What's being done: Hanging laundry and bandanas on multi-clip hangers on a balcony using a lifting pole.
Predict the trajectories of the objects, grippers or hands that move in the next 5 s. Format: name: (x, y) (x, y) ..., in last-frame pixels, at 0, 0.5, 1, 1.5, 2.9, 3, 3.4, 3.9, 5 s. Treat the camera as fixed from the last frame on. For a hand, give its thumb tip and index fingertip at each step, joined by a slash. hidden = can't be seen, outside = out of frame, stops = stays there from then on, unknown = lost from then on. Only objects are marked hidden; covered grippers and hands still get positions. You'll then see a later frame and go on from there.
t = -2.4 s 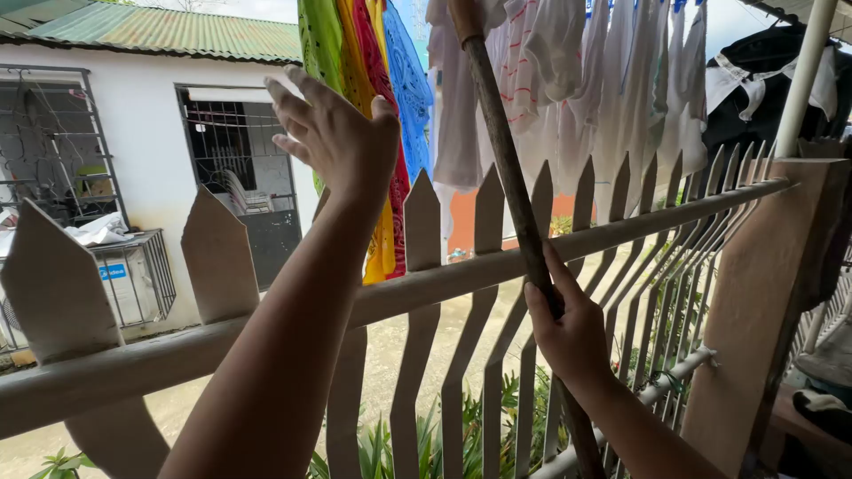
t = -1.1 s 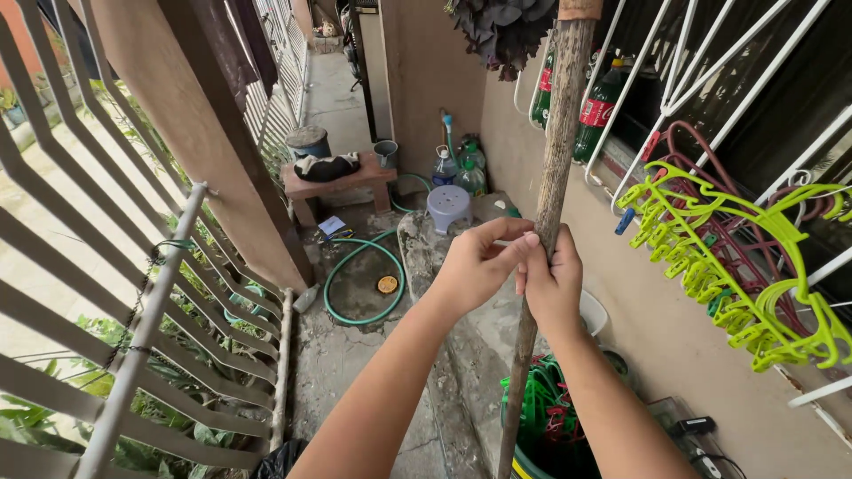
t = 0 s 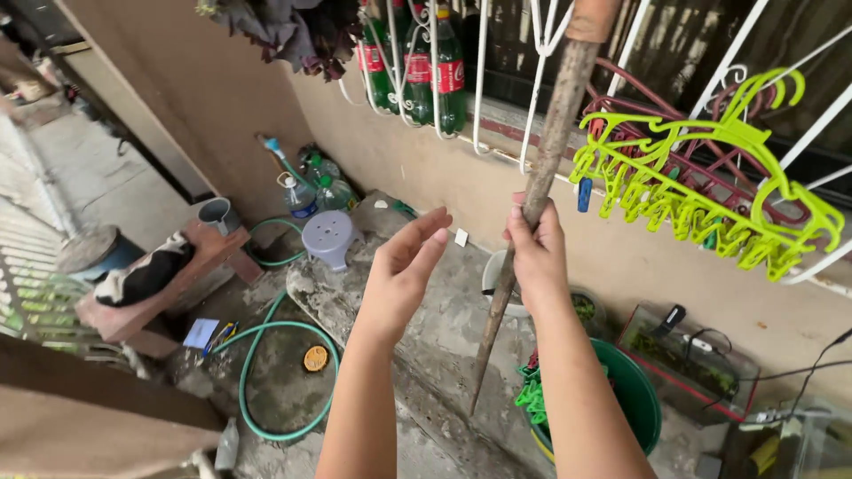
long wooden lifting pole: (543, 173) (531, 180) (527, 178) (525, 179) (492, 238) stops
dark red multi-clip hanger: (532, 362) (532, 362) (532, 362) (532, 362) (532, 362) (532, 362) (532, 362) (532, 362) (634, 411)
left hand: (442, 237)/(445, 214) (446, 212)/(465, 211) (444, 195)/(458, 199) (424, 187)/(437, 194) outside outside (560, 478)/(566, 478) (574, 361)/(574, 379) (657, 447)/(657, 451)
right hand: (513, 210)/(514, 202) (501, 226)/(502, 231) (503, 228)/(505, 236) (508, 209)/(512, 221) outside outside outside (604, 450)/(594, 441) (672, 432)/(683, 426)

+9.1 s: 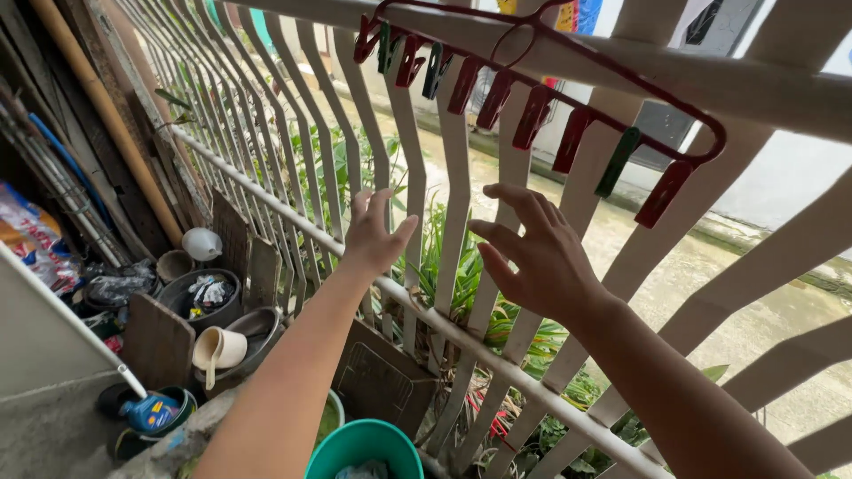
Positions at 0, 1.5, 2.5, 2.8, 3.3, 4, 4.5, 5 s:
pink and black paisley bandana: hidden outside outside outside (344, 464) (333, 433) (292, 363) (292, 357)
cream patterned cloth with dark trim: hidden (349, 476) outside outside stops
left hand: (413, 221)/(388, 191) outside outside outside (319, 458)/(309, 457) (260, 457)/(243, 451) (156, 380)/(146, 383) (110, 335)/(104, 333)
right hand: (482, 248)/(474, 228) outside outside outside/(366, 466) (361, 453)/(361, 451) (407, 372)/(400, 368) (414, 292)/(408, 305) (412, 269)/(418, 279)

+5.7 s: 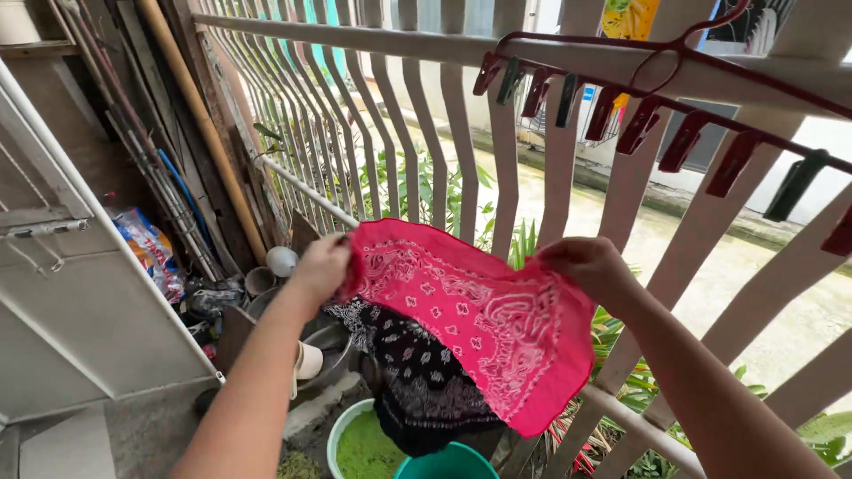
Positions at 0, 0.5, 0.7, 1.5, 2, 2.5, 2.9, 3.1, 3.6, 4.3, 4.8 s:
dark red multi-clip hanger: (655, 82) (655, 82) (653, 79) (654, 90) (648, 88) (646, 86) (642, 92) (659, 93) (667, 97) (673, 104) (660, 98)
pink and black paisley bandana: (453, 333) (514, 311) (531, 308) (542, 294) (576, 298) (548, 299) (542, 307) (564, 314) (585, 318) (590, 316) (586, 306)
left hand: (346, 234)/(358, 240) (568, 198)/(566, 200) (581, 172)/(584, 180) (576, 154)/(595, 156) (583, 143)/(596, 138) (572, 166)/(583, 169) (567, 181)/(576, 182) (580, 178)/(582, 175) (586, 169)/(589, 176) (606, 159)/(622, 152) (596, 149)/(604, 143)
right hand: (548, 264)/(541, 255) (571, 167)/(570, 162) (654, 73)/(664, 83) (650, 128)/(649, 121) (638, 135)/(637, 123) (574, 119)/(610, 93) (596, 134)/(618, 101) (595, 148)/(614, 94) (615, 156)/(631, 129) (607, 141)/(631, 128) (598, 154)/(636, 128)

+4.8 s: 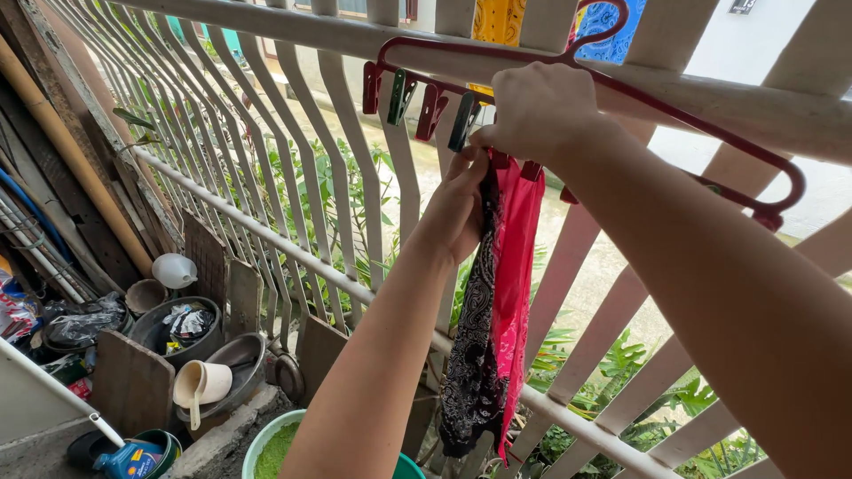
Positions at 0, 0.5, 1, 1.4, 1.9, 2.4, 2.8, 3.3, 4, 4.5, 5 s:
dark red multi-clip hanger: (539, 96) (542, 126) stops
pink and black paisley bandana: (493, 299) (492, 240) stops
cream patterned cloth with dark trim: hidden outside outside outside outside outside (354, 448) (333, 426) (357, 407) (385, 352) (434, 369)
left hand: (479, 151)/(488, 144) (401, 280)/(406, 278) (320, 461)/(323, 464) outside outside outside (315, 422)/(318, 425) (327, 348)/(326, 362) (355, 365)/(317, 362) (192, 346)/(198, 344) (493, 283)/(465, 233)
right hand: (482, 156)/(517, 128) (395, 292)/(398, 285) (357, 443)/(356, 436) outside outside outside/(374, 477) (364, 422)/(363, 411) (355, 373)/(352, 362) (406, 302)/(399, 294) (491, 246)/(495, 229) (539, 283)/(531, 253)

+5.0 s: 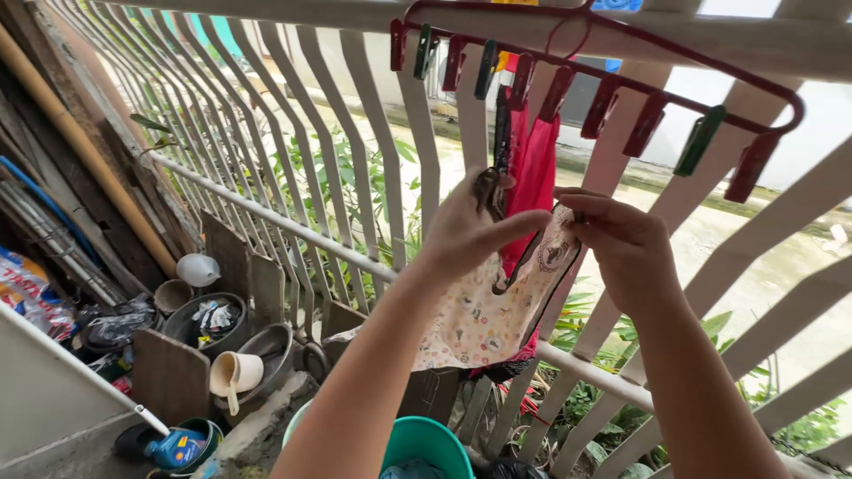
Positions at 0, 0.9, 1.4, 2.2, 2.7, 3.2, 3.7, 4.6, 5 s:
dark red multi-clip hanger: (566, 56) (569, 52) (560, 55) (561, 56) (555, 54) (558, 63) (612, 101) hidden hidden
cream patterned cloth with dark trim: (486, 313) (652, 316) (693, 303) (638, 293) (671, 292) (654, 296) (622, 322) hidden hidden
left hand: (541, 223)/(507, 183) (687, 197)/(681, 203) (669, 182)/(677, 192) (625, 182)/(618, 204) (624, 190)/(616, 194) (615, 174)/(627, 177) (569, 222)/(576, 213) outside outside
right hand: (577, 229)/(568, 201) (750, 151)/(740, 147) (706, 174)/(696, 165) (642, 157)/(655, 145) (632, 159)/(645, 143) (626, 175)/(646, 161) (525, 193)/(536, 156) (416, 459)/(418, 460) outside

